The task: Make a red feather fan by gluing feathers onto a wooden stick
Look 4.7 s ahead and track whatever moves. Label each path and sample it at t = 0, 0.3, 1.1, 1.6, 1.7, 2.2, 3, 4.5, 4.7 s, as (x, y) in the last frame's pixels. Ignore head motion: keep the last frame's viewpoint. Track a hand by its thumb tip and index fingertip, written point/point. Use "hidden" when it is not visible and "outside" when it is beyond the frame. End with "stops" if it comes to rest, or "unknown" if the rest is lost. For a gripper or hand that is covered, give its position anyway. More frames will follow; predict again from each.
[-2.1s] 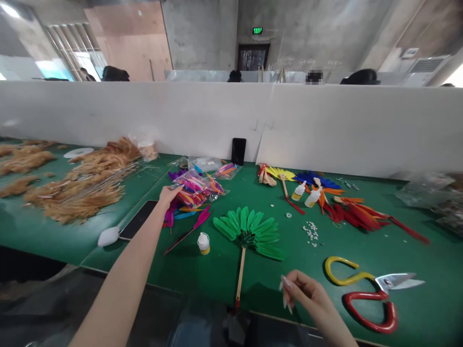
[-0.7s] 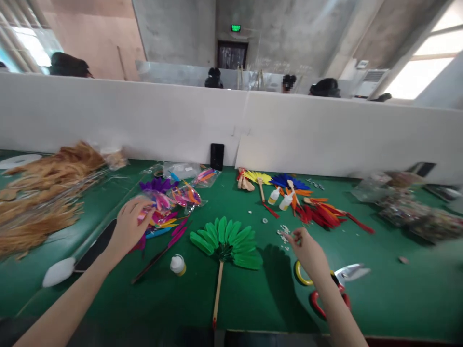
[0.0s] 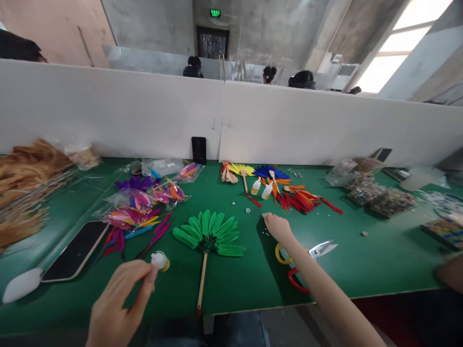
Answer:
white glue bottle with yellow label: (161, 261) (161, 261) (156, 254) stops
left hand: (152, 276)/(156, 271) (165, 268)/(141, 253) (168, 254)/(160, 249) (165, 273)/(150, 262) (188, 285)/(187, 270) (216, 277)/(213, 247) unknown
right hand: (265, 216)/(269, 221) (265, 215)/(272, 221) (275, 217)/(271, 217) (274, 217)/(271, 219) (272, 217)/(272, 221) (247, 243)/(247, 233) (238, 261)/(237, 240) stops

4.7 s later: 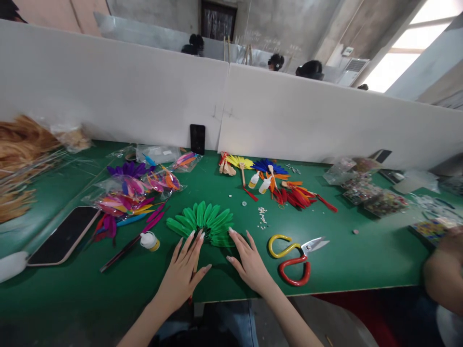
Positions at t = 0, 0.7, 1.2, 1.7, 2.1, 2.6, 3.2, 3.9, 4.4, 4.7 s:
green feather fan: (203, 227) (203, 227) (203, 227) (201, 210) (201, 205) (209, 212) (261, 175) (307, 159) (273, 159) (275, 153)
left hand: (207, 266)/(206, 239) (203, 263)/(193, 238) (199, 260)/(194, 269) (201, 248)/(197, 261) (201, 246)/(206, 258) (206, 248)/(213, 251) (209, 248)/(213, 239) (210, 246)/(213, 239) (206, 245)/(209, 237) (205, 245)/(207, 237)
right hand: (230, 257)/(230, 232) (245, 251)/(242, 236) (250, 254)/(249, 242) (228, 256)/(218, 252) (214, 243)/(201, 233) (208, 245)/(195, 237) (264, 194)/(254, 198) (305, 170)/(299, 175) (275, 165)/(272, 170) (276, 160)/(274, 165)

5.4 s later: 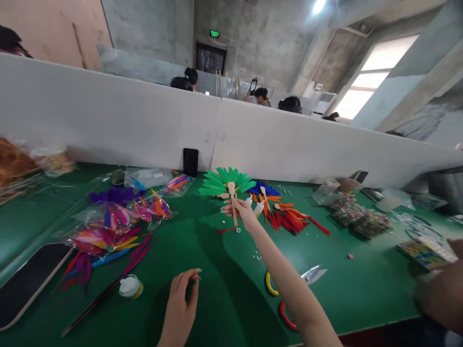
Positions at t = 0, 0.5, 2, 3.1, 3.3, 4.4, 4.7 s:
green feather fan: (230, 186) (211, 187) (203, 183) (191, 185) (191, 185) (205, 190) (207, 188)
left hand: (197, 282)/(198, 273) (196, 281)/(199, 273) (206, 212)/(211, 216) (198, 217)/(202, 218) (198, 218)/(202, 218) (205, 213)/(208, 217) (206, 211)/(209, 216)
right hand: (231, 197)/(227, 203) (211, 194)/(207, 199) (210, 196)/(202, 205) unknown

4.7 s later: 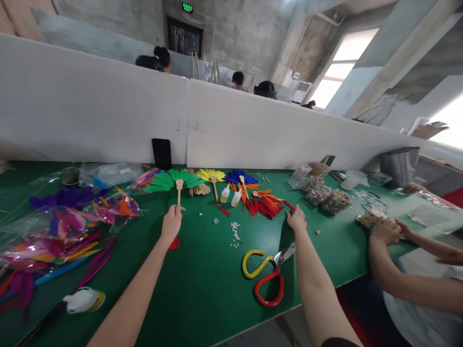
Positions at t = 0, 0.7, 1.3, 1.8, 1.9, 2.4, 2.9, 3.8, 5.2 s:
green feather fan: (178, 183) (180, 183) (176, 184) (180, 180) (179, 178) (176, 179) (159, 185) (154, 195) (154, 195)
wooden fan handle with red tassel: (276, 198) (281, 196) (281, 205) (286, 215) (284, 217) (281, 216) (271, 214) (256, 248) (189, 257)
red-stained wooden fan handle with tassel: hidden hidden (274, 211) (285, 218) (281, 220) (278, 218) (268, 215) (250, 226) (193, 262)
bunch of red and orange feathers: hidden (266, 200) (278, 203) (277, 212) (278, 217) (277, 221) (267, 223) (248, 241) (204, 273)
left hand: (179, 207)/(184, 212) (179, 208)/(183, 211) (179, 209)/(183, 212) (182, 201)/(187, 206) (181, 197)/(186, 203) (178, 200)/(184, 205) (162, 202)/(169, 208) (212, 274)/(219, 283) (171, 270)/(176, 248)
right hand: (289, 212)/(297, 205) (300, 184)/(300, 185) (316, 158)/(316, 165) (305, 175)/(310, 178) (305, 178)/(309, 180) (297, 186)/(301, 187) (287, 190)/(290, 191) (286, 179)/(285, 183) (207, 256)/(214, 264)

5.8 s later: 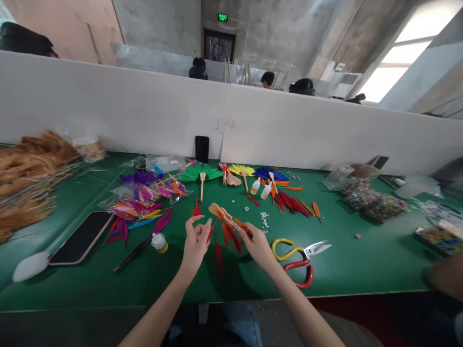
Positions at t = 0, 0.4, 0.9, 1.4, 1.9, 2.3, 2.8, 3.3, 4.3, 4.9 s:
wooden fan handle with red tassel: (228, 219) (222, 219) (223, 218) (219, 218) (228, 209) (223, 214) (226, 218) (224, 221) (268, 215) (261, 222)
red-stained wooden fan handle with tassel: (232, 224) (228, 224) (228, 223) (225, 224) (233, 217) (229, 222) (228, 227) (225, 234) (266, 226) (260, 232)
bunch of red and orange feathers: (231, 234) (220, 236) (210, 228) (202, 235) (193, 228) (206, 230) (191, 226) (209, 233) (218, 238) (215, 244)
left hand: (210, 223)/(206, 218) (222, 226)/(221, 231) (213, 229)/(218, 231) (208, 235)/(211, 239) (206, 227)/(205, 221) (216, 225)/(212, 240) (197, 216)/(200, 224) (227, 228)/(221, 235) (217, 240)/(216, 239) (212, 253)/(211, 253)
right hand: (238, 227)/(239, 236) (233, 232)/(229, 228) (233, 230)/(230, 225) (229, 228)/(226, 224) (235, 222)/(230, 224) (234, 226)/(230, 229) (232, 232)/(221, 246) (230, 230)/(221, 249) (266, 231)/(258, 229) (262, 236)/(253, 235)

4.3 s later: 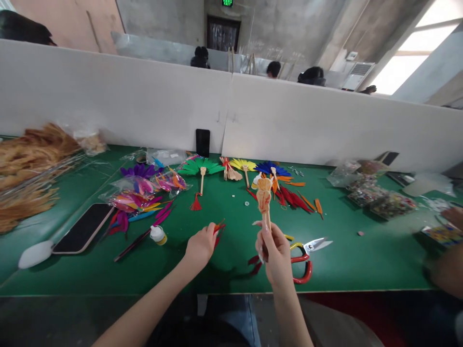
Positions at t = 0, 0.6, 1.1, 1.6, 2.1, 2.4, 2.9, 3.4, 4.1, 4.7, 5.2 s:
wooden fan handle with red tassel: (267, 210) (260, 217) (248, 215) (203, 215) (204, 234) (213, 236) (215, 242) (233, 226) (298, 212) (320, 208) (322, 205)
red-stained wooden fan handle with tassel: (264, 222) (259, 227) (251, 225) (210, 229) (208, 246) (214, 251) (213, 251) (201, 237) (202, 250) (222, 253) (222, 248)
bunch of red and orange feathers: (216, 231) (213, 238) (138, 206) (134, 218) stops
left hand: (215, 234)/(215, 233) (210, 246)/(209, 247) (143, 208)/(141, 205) (157, 233)/(163, 237) (213, 247)/(209, 256) (217, 249)/(212, 261) (214, 248)/(210, 259) (199, 243)/(200, 240) (205, 245)/(210, 253) (229, 256)/(223, 264) (229, 247)/(225, 262)
right hand: (264, 226)/(256, 225) (260, 231)/(251, 230) (251, 230)/(245, 229) (210, 236)/(205, 237) (208, 261)/(208, 266) (211, 266)/(203, 260) (221, 261)/(217, 271) (249, 241)/(241, 245) unknown

